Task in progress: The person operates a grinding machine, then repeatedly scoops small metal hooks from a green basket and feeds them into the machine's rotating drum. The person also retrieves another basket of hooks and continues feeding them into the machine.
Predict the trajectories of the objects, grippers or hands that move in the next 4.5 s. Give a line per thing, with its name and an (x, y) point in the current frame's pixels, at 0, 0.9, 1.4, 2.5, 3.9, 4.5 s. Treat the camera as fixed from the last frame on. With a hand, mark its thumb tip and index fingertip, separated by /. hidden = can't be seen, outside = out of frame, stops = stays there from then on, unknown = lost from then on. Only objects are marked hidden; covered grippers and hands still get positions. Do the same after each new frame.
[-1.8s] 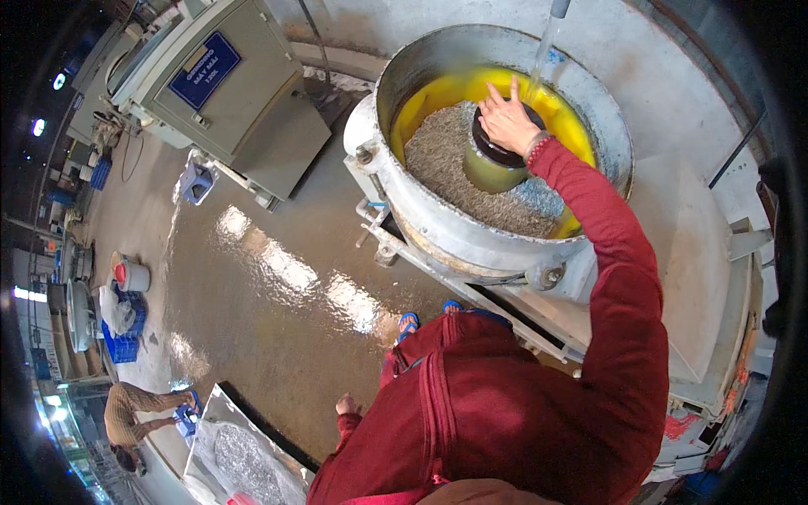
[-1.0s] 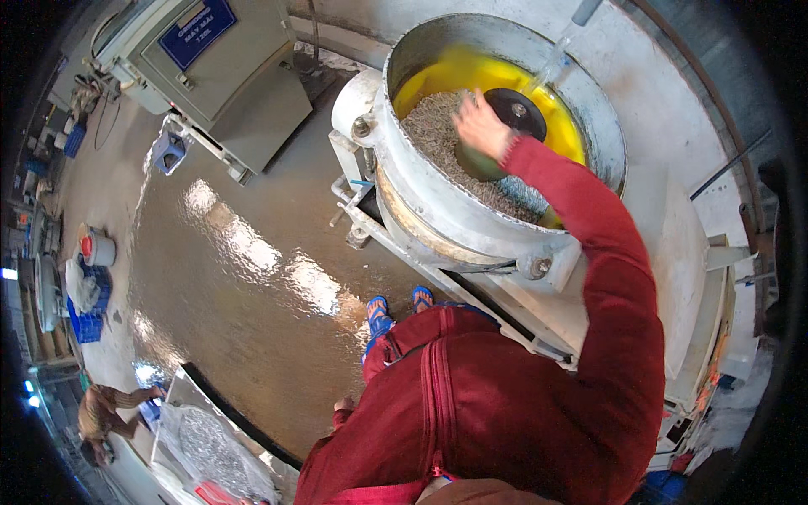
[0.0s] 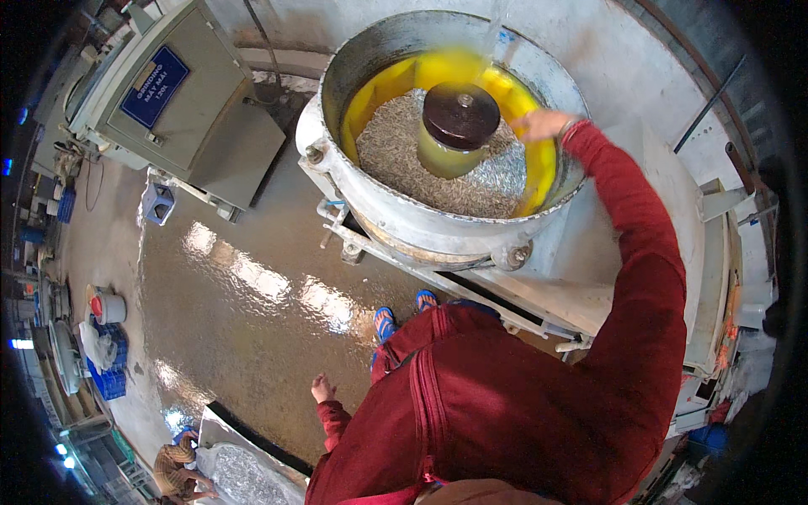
left hand: (326, 375)/(326, 374) (348, 376)/(346, 376) (376, 429)/(378, 429) (353, 402)/(354, 397) (410, 445)/(410, 439) (404, 456)/(402, 449)
right hand: (523, 146)/(511, 131) outside (530, 172)/(533, 141) (504, 403)/(505, 386) (601, 334)/(595, 324) (575, 366)/(571, 367)

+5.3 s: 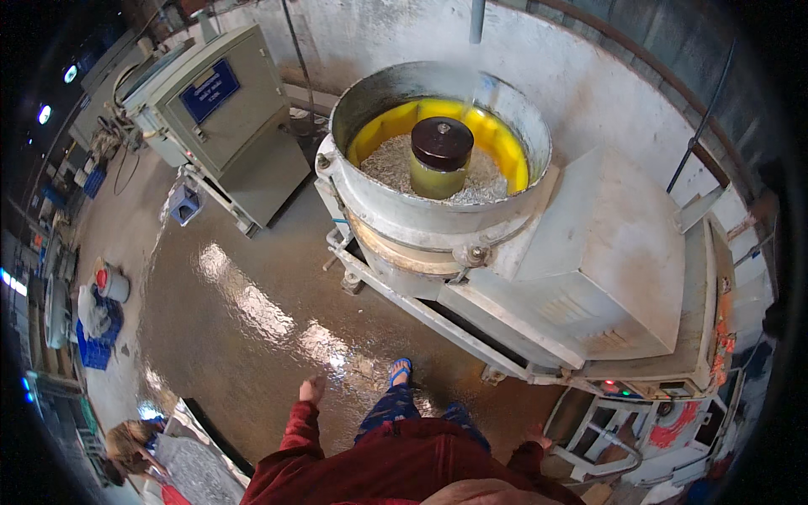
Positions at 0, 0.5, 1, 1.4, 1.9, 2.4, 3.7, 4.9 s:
left hand: (322, 382)/(320, 378) (300, 427)/(302, 428) (374, 337)/(376, 335) (389, 342)/(390, 343) (363, 395)/(365, 398) (374, 366)/(376, 366) (375, 378)/(379, 377) (377, 389)/(380, 387)
right hand: (546, 425)/(542, 428) (532, 376)/(529, 379) (570, 423)/(566, 424) (632, 406)/(636, 409) (645, 392)/(649, 395) stops

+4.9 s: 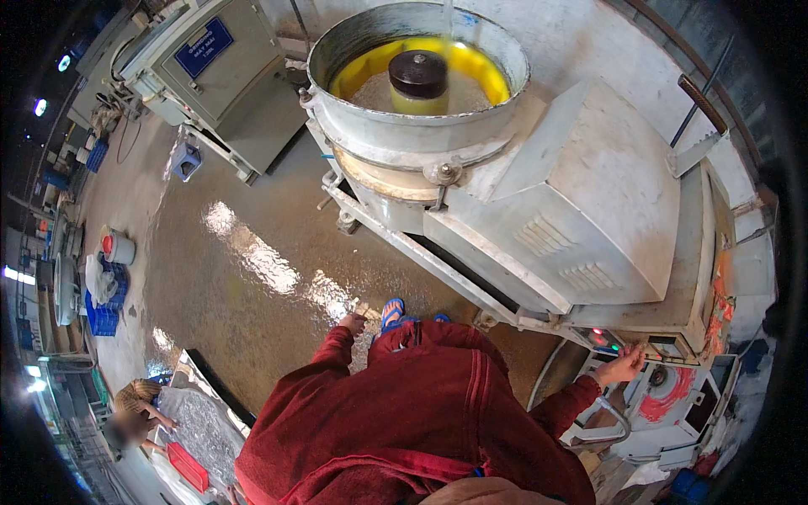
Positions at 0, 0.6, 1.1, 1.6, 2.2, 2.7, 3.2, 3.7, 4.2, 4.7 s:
left hand: (363, 321)/(367, 319) (363, 317)/(367, 316) (361, 314)/(366, 312) (365, 312)/(370, 313) (364, 318)/(369, 316) (365, 323)/(369, 321) (366, 316)/(372, 311) (363, 300)/(365, 296) (360, 300)/(363, 299) (359, 304)/(361, 303)

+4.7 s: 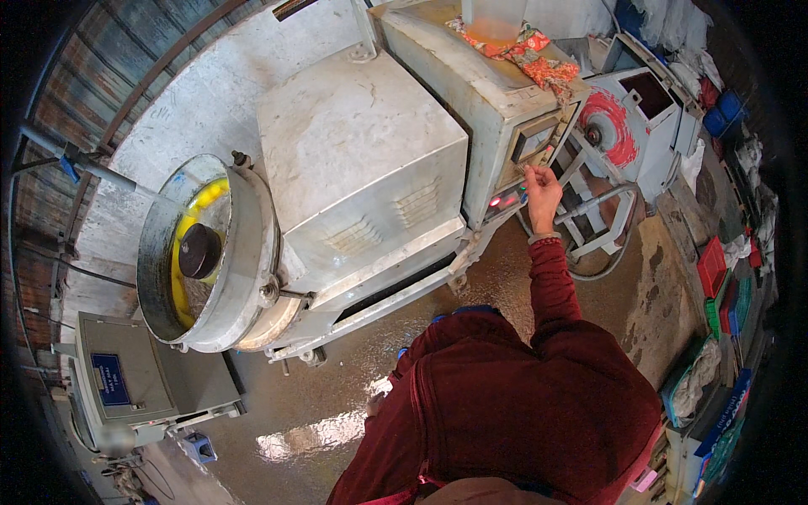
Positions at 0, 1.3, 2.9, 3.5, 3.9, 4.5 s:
left hand: (381, 392)/(383, 390) (414, 375)/(417, 371) (357, 433)/(360, 433) (357, 416)/(361, 414) (366, 427)/(369, 424) (356, 431)/(358, 428)
right hand: (527, 167)/(529, 170) (406, 280)/(390, 268) (81, 145)/(69, 158) (85, 167)/(76, 170) stops

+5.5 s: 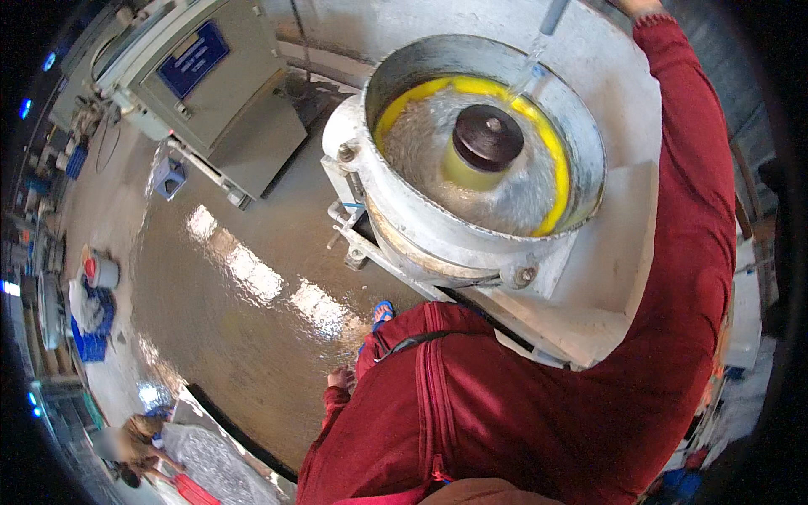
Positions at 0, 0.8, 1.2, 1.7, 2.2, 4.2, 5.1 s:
left hand: (345, 366)/(348, 363) (339, 360)/(340, 358) (350, 365)/(351, 364) (347, 369)/(348, 366) (363, 370)/(364, 370) (440, 421)/(444, 421) outside/(472, 501)

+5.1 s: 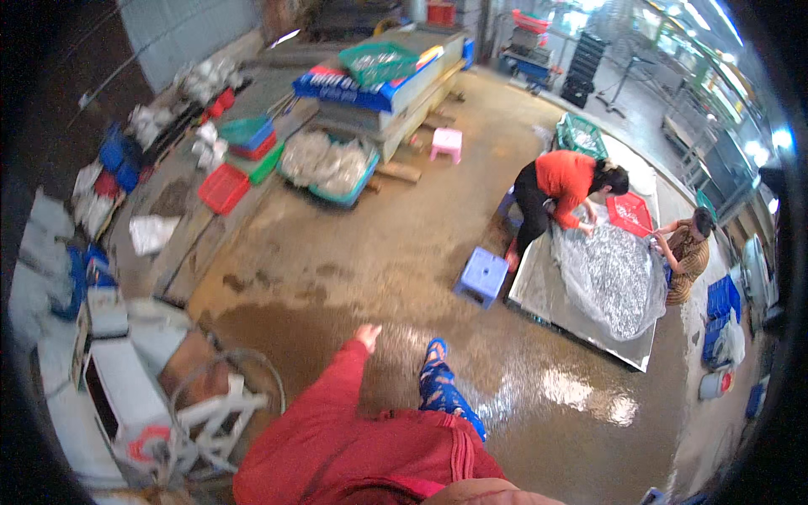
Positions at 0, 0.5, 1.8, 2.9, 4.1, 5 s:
green plastic basket of metal hooks: (581, 135) (581, 135) (581, 135) (572, 152) (516, 121) (453, 105)
left hand: (380, 329)/(375, 333) (308, 300)/(304, 303) (505, 65)/(499, 77) (557, 146)/(554, 150) (523, 97)/(524, 101) (450, 138)/(446, 156)
right hand: (632, 465)/(635, 467) (505, 208)/(509, 211) (551, 132)/(546, 140) (528, 99)/(520, 100) (460, 82)/(459, 89) (406, 90)/(400, 92)

